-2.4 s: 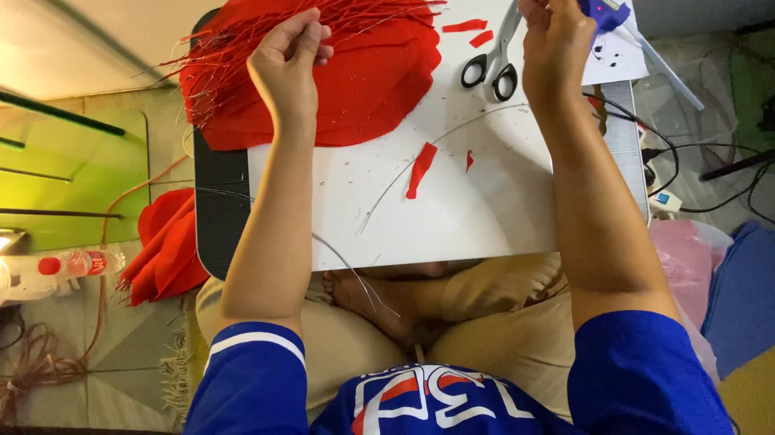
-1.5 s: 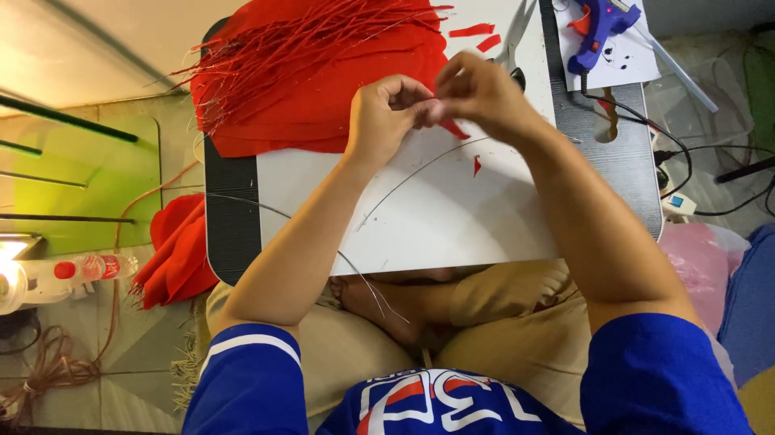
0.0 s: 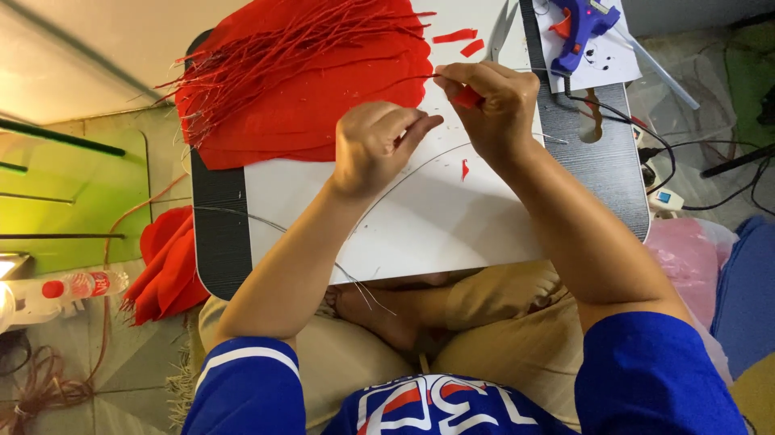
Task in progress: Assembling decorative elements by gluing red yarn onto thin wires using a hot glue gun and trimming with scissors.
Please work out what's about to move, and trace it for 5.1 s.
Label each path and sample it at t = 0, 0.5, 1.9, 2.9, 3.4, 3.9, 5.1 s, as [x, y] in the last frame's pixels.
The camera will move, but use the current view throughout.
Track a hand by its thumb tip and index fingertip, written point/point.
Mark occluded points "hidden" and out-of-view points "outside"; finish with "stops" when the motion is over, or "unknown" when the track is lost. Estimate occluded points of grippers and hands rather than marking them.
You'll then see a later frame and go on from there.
thin wire partly wrapped in red: [406, 80] [377, 90] [307, 45] [315, 56] [312, 53] [316, 60] [311, 55]
red fabric strip: [466, 98] [459, 94] [443, 103] stops
blue hot glue gun: [581, 27] [581, 27] [582, 16] [485, 20] [472, 40] [463, 45] [454, 58]
left hand: [437, 114]/[421, 125] [408, 91]/[409, 82] [325, 46]/[318, 36] [339, 54]/[333, 45] [340, 52]/[335, 46] stops
right hand: [442, 78]/[441, 74] [430, 94]/[429, 75] [572, 37]/[600, 53] [478, 72]/[469, 51] [453, 80]/[455, 70] [445, 83]/[453, 76] [442, 94]/[449, 74]

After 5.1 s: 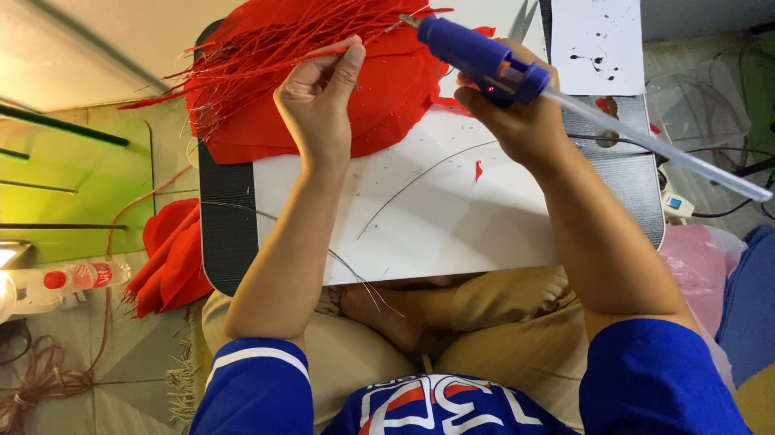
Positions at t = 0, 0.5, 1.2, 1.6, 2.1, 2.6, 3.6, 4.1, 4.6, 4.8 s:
thin wire partly wrapped in red: [329, 53] [319, 39] [327, 42] [323, 43] [363, 57] [386, 71] [389, 74] [372, 63] [364, 60] [364, 58]
red fabric strip: [449, 104] [449, 104] [449, 104] [450, 86] [458, 98] [436, 132] [440, 105] [436, 64] [396, 63] [404, 55]
blue hot glue gun: [484, 63] [572, 26] [584, 47] stops
left hand: [359, 51]/[357, 49] [332, 43]/[334, 40] [345, 43]/[347, 41] [348, 45]/[350, 45] [379, 66]/[383, 75] [406, 95]/[406, 102] [409, 96]/[409, 100] [392, 75]/[394, 76] [388, 71]/[391, 72] [389, 69]/[392, 72]
right hand: [459, 96]/[468, 77] [577, 9]/outside [548, 37]/[547, 28] [450, 95]/[448, 87] [470, 105]/[463, 103] [458, 130]/[451, 135] [440, 130]/[444, 94] [435, 93]/[444, 104] unknown

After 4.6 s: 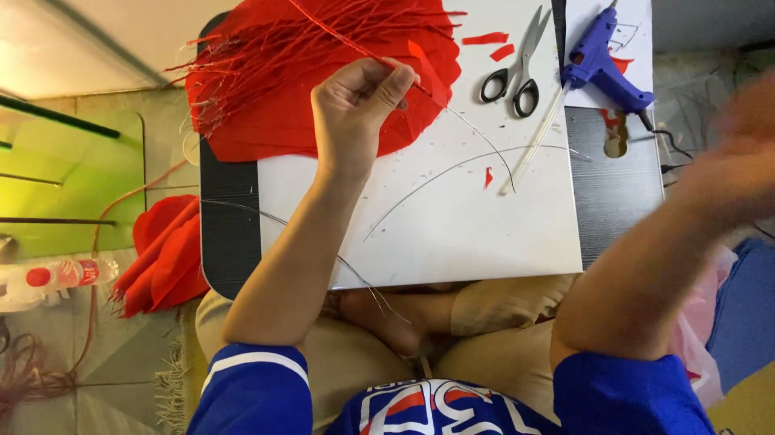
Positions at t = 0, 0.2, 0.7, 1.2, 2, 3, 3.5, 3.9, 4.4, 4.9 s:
thin wire partly wrapped in red: [381, 62] [381, 60] [392, 64] [399, 69] [403, 98] [393, 88] [405, 89] [404, 91] [362, 45] [342, 45]
red fabric strip: [426, 70] [430, 62] [444, 75] [436, 115] [438, 141] [425, 123] [437, 122] [438, 134] [391, 69] [377, 67]
blue hot glue gun: [599, 63] [599, 63] [599, 63] [599, 63] [599, 63] [599, 63] [599, 63] [599, 63] [592, 46] [621, 8]
left hand: [406, 75]/[408, 76] [407, 73]/[409, 75] [420, 78]/[421, 82] [427, 85]/[425, 86] [449, 105]/[449, 99] [433, 89]/[426, 78] [439, 98]/[436, 80] [443, 100]/[443, 86] [376, 50]/[374, 35] [358, 47]/[353, 31]

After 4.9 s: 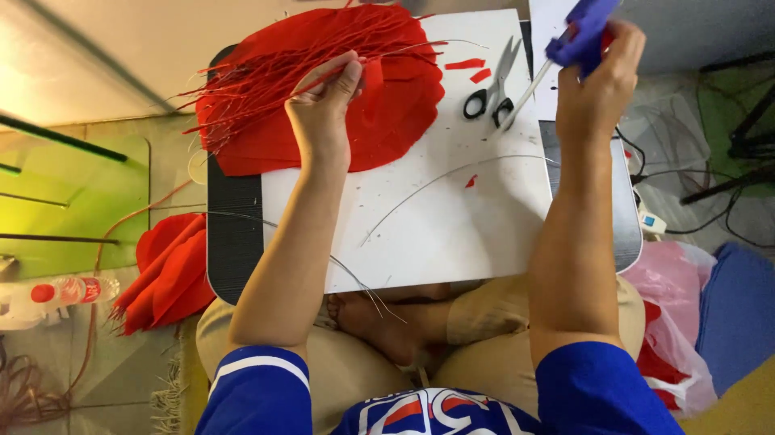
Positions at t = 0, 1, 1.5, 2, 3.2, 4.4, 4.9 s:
blue hot glue gun: [584, 34] [461, 94] [460, 94] [473, 88] [468, 94] [469, 95] [524, 71]
left hand: [356, 69]/[352, 56] [365, 71]/[358, 58] [367, 71]/[361, 58] [368, 72]/[361, 60] [376, 75]/[368, 63] [363, 73]/[355, 62] [355, 71]/[350, 60]
right hand: [573, 52]/[599, 29] [445, 115]/[451, 124] [441, 120]/[450, 120] [450, 113]/[460, 111] [444, 120]/[456, 107] [441, 124]/[460, 111] [492, 92]/[510, 79]

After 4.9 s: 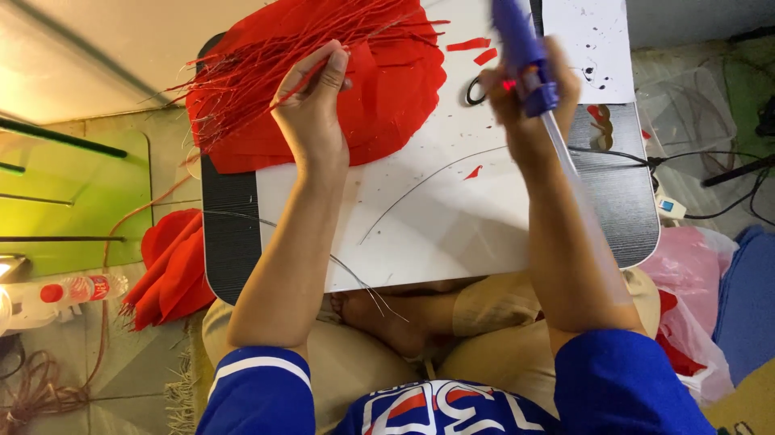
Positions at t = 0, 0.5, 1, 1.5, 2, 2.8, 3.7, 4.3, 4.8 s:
thin wire partly wrapped in red: [325, 60] [328, 62] [340, 70] [357, 86] [379, 101] [393, 107] [350, 74] [356, 80] [371, 104]
red fabric strip: [366, 73] [369, 71] [381, 82] [412, 74] [457, 61] [434, 111] [392, 87] [404, 93] [435, 101]
blue hot glue gun: [523, 54] [546, 73] [550, 79] stops
left hand: [341, 60]/[335, 49] [344, 59]/[341, 48] [355, 68]/[353, 55] [390, 81]/[384, 70] [415, 100]/[415, 96] [418, 112]/[420, 109] [362, 68]/[364, 62] [384, 77]/[376, 73] [403, 109]/[404, 105]
right hand: [490, 78]/[509, 62] [554, 103]/[567, 75] [396, 76]/[384, 72] [420, 73]/[433, 73] [446, 71]/[455, 72] [442, 100]/[435, 116] [396, 81]/[407, 81] [413, 97]/[426, 99] [424, 109]/[432, 111]

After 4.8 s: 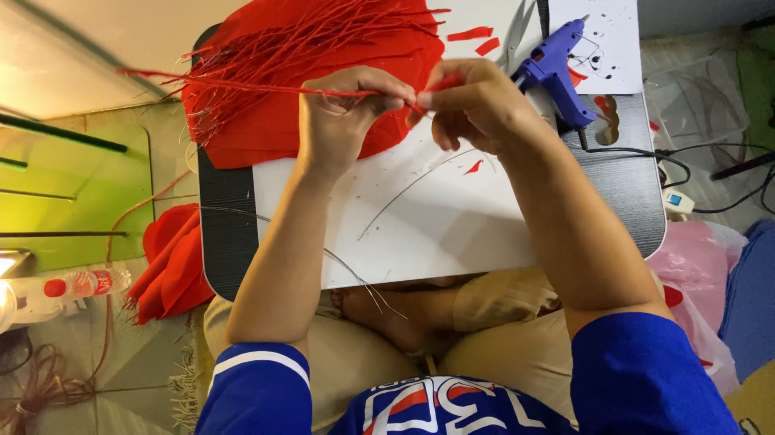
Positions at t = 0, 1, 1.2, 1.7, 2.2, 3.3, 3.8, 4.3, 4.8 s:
thin wire partly wrapped in red: [369, 93] [348, 58] [350, 60] [366, 61] [370, 69] [357, 53] [336, 47] [343, 51] [343, 64]
red fabric strip: [436, 89] [400, 73] [405, 96] [405, 89] [434, 82] [397, 75] [369, 72] [370, 68] [397, 68]
left hand: [403, 98]/[403, 94] [362, 58]/[362, 50] [368, 61]/[368, 53] [386, 70]/[389, 67] [402, 83]/[402, 79] [362, 58]/[366, 55] [327, 48]/[332, 46] [355, 60]/[356, 50] [376, 63]/[373, 55]
right hand: [425, 99]/[433, 101] [380, 93]/[397, 72] [397, 74]/[400, 72] [404, 91]/[409, 99] [427, 73]/[443, 81] [376, 101]/[407, 73] [400, 85]/[416, 90] [484, 71]/[485, 11] [429, 91]/[461, 3]

